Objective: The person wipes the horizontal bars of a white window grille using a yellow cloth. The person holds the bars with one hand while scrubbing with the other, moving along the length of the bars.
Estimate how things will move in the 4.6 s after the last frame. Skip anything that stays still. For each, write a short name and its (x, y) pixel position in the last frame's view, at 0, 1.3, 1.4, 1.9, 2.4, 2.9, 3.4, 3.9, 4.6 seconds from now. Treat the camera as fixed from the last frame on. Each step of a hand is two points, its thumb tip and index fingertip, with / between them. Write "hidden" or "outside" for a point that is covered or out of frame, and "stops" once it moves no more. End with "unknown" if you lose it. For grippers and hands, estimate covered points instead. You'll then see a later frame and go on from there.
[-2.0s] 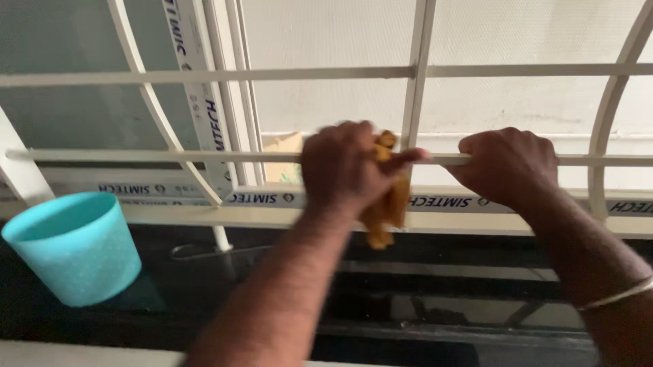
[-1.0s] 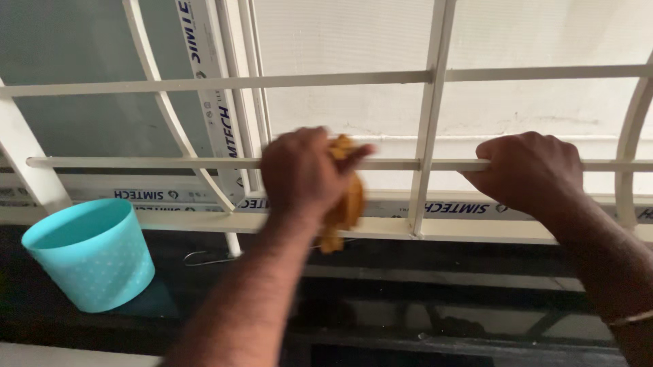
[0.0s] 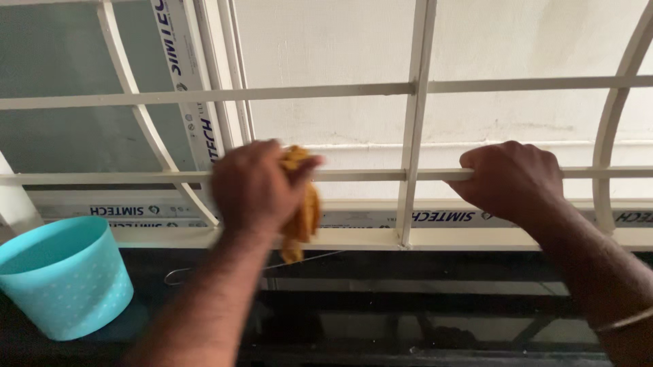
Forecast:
yellow cloth: (299, 206) (399, 209) (386, 211) (257, 204) (380, 212) (260, 206) (373, 209) (251, 205) (325, 210)
left hand: (331, 155)/(281, 156) (430, 169)/(374, 169) (420, 184)/(374, 168) (283, 161)/(238, 168) (408, 187)/(364, 170) (279, 160)/(235, 168) (404, 186)/(359, 166) (270, 160)/(226, 167) (350, 181)/(309, 171)

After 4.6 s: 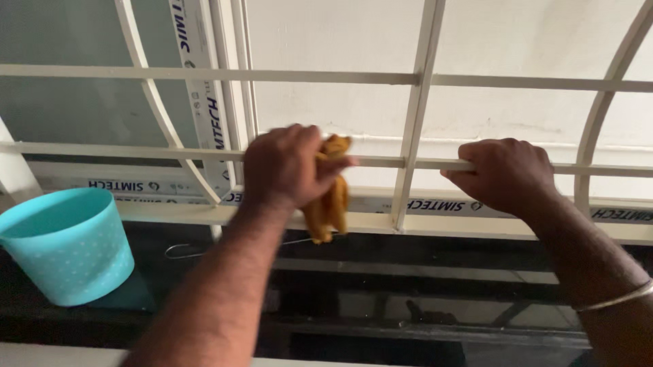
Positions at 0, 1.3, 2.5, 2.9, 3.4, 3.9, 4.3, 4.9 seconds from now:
yellow cloth: (329, 190) (253, 184) (271, 184) (388, 191) (282, 180) (352, 186) (367, 191) (327, 184)
left hand: (354, 163)/(314, 151) (288, 141)/(242, 144) (294, 139)/(248, 147) (420, 162)/(369, 152) (310, 147)/(264, 145) (393, 143)/(338, 148) (400, 162)/(357, 150) (359, 134)/(310, 149)

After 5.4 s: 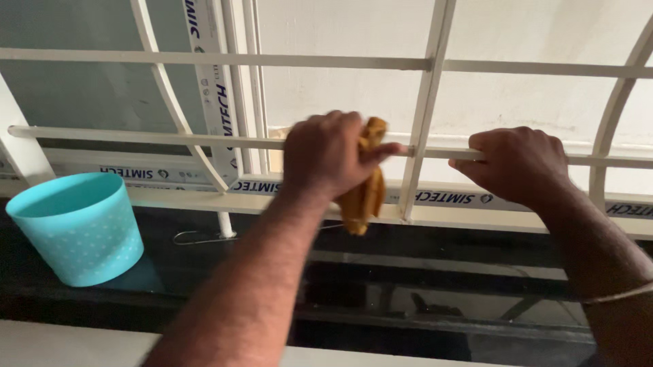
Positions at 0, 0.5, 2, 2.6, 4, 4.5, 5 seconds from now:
yellow cloth: (364, 178) (354, 178) (486, 149) (461, 147) (515, 171) (493, 173) (453, 169)
left hand: (398, 150)/(355, 137) (362, 121)/(338, 136) (402, 155)/(336, 163) (402, 155)/(337, 163) (400, 154)/(338, 159) (390, 174)/(335, 161) (358, 157)/(339, 159)
right hand: (455, 164)/(486, 172) (444, 187)/(480, 135) (480, 177)/(518, 132) (451, 188)/(469, 150) (482, 173)/(505, 157) (482, 173)/(496, 158) (447, 168)/(462, 162)

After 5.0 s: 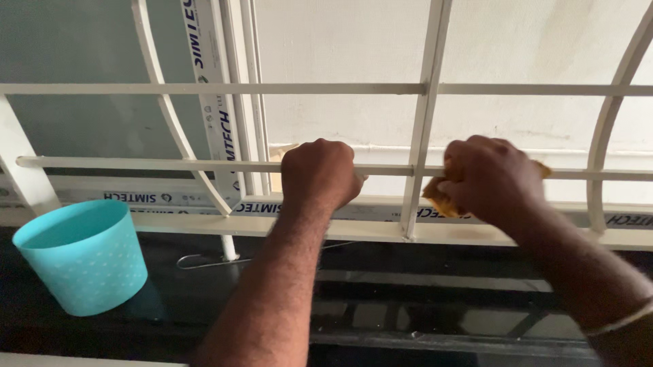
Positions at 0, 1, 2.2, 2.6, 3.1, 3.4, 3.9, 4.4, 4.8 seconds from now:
yellow cloth: (449, 188) (444, 184) (515, 196) (433, 194) (509, 197) (438, 193) (515, 193) (474, 190) (467, 191)
right hand: (443, 187)/(457, 181) (441, 181)/(452, 170) (500, 186)/(516, 175) (420, 191)/(427, 174) (498, 186)/(516, 176) (425, 187)/(440, 179) (503, 182)/(516, 170) (468, 188)/(477, 172) (458, 186)/(483, 187)

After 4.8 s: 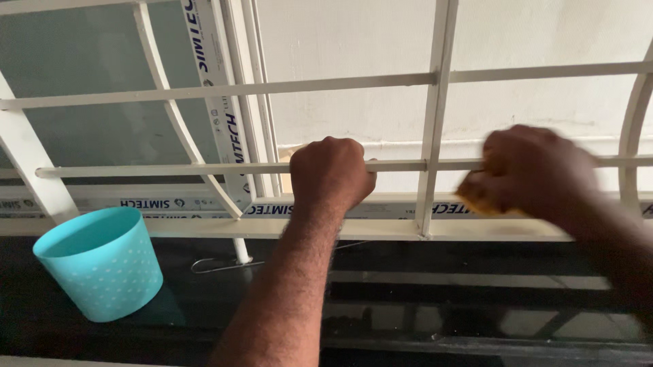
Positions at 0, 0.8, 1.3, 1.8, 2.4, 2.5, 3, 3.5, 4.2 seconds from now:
yellow cloth: (485, 186) (527, 190) (497, 184) (455, 186) (527, 176) (486, 179) (523, 179) (453, 187) (526, 179)
right hand: (475, 181)/(502, 180) (509, 175)/(527, 170) (496, 183)/(508, 169) (448, 187)/(463, 179) (509, 179)/(545, 162) (474, 177)/(500, 176) (514, 177)/(530, 152) (447, 178)/(459, 173) (515, 168)/(530, 156)

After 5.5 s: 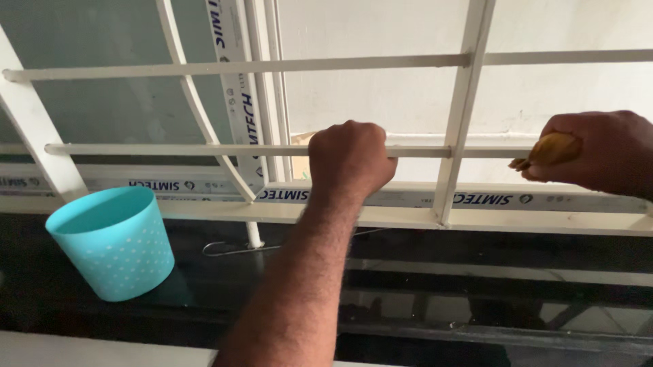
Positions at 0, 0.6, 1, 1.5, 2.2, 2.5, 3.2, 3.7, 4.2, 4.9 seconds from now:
yellow cloth: (551, 151) (498, 152) (548, 156) (512, 152) (475, 150) (553, 154) (478, 152) (552, 154) (483, 156) (474, 156)
right hand: (530, 177)/(546, 161) (491, 176)/(507, 156) (525, 183)/(537, 167) (499, 174)/(516, 155) (459, 165)/(471, 153) (540, 178)/(552, 163) (461, 166)/(475, 154) (530, 174)/(554, 157) (472, 166)/(485, 155) (462, 167)/(472, 153)

